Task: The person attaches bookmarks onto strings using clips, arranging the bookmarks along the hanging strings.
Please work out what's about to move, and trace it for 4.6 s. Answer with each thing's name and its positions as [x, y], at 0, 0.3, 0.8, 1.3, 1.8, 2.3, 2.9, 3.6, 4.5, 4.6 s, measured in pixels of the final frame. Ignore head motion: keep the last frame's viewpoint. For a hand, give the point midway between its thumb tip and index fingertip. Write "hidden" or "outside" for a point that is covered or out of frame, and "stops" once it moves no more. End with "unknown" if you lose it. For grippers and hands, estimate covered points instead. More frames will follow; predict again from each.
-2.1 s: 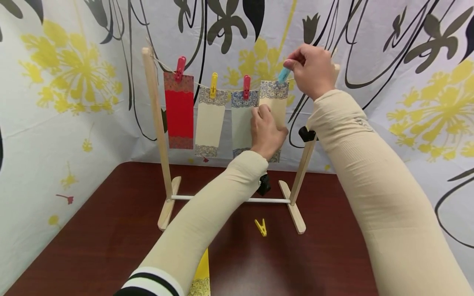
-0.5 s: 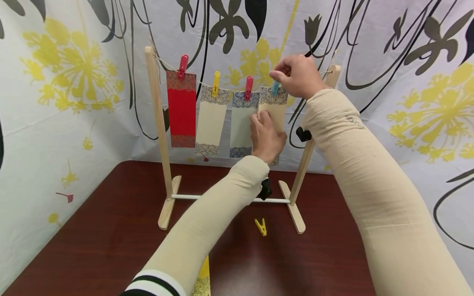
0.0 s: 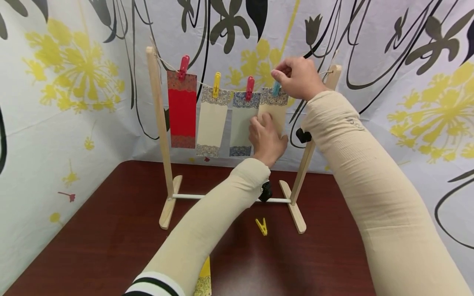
yellow bookmark: [206, 267] [206, 267] [206, 267] [206, 267] [206, 267] [206, 267] [206, 267] [206, 267] [201, 249] [201, 249]
left hand: [283, 126] [283, 126] [282, 126] [277, 129] [267, 134] [249, 144] [225, 165] [205, 194] [209, 228] [210, 228]
right hand: [278, 73] [278, 73] [278, 74] [279, 75] [282, 78] [288, 100] [287, 138] [280, 180] [266, 213] [266, 215]

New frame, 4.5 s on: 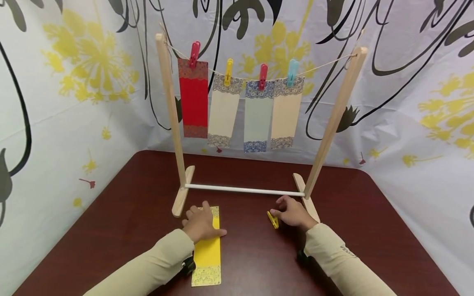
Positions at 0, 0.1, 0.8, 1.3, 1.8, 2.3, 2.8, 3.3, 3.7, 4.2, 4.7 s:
yellow bookmark: [207, 246] [207, 246] [206, 247] [207, 245] [211, 240] [220, 226] [236, 211] [255, 199] [268, 189] [285, 173] [299, 152]
yellow clothespin: [273, 220] [273, 220] [278, 220] [279, 221] [281, 220] [284, 216] [289, 207] [300, 196] [309, 186] [320, 170] [332, 145]
left hand: [220, 220] [221, 220] [218, 223] [219, 224] [224, 221] [230, 209] [246, 200] [265, 188] [276, 174] [292, 165] [304, 148]
right hand: [278, 208] [278, 209] [278, 216] [280, 217] [282, 217] [286, 213] [291, 205] [301, 193] [310, 178] [319, 162] [333, 138]

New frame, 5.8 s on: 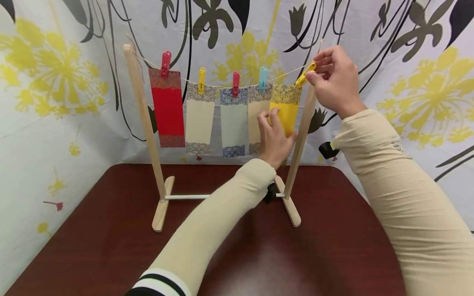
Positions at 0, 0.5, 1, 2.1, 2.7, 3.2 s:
yellow bookmark: [284, 119] [289, 108] [289, 104] [285, 107] [282, 107] [289, 112]
yellow clothespin: [306, 75] [302, 66] [295, 65] [295, 70] [293, 70] [290, 71]
left hand: [291, 120] [294, 109] [294, 104] [300, 110] [299, 113] [282, 126]
right hand: [314, 68] [317, 58] [309, 57] [299, 58] stops

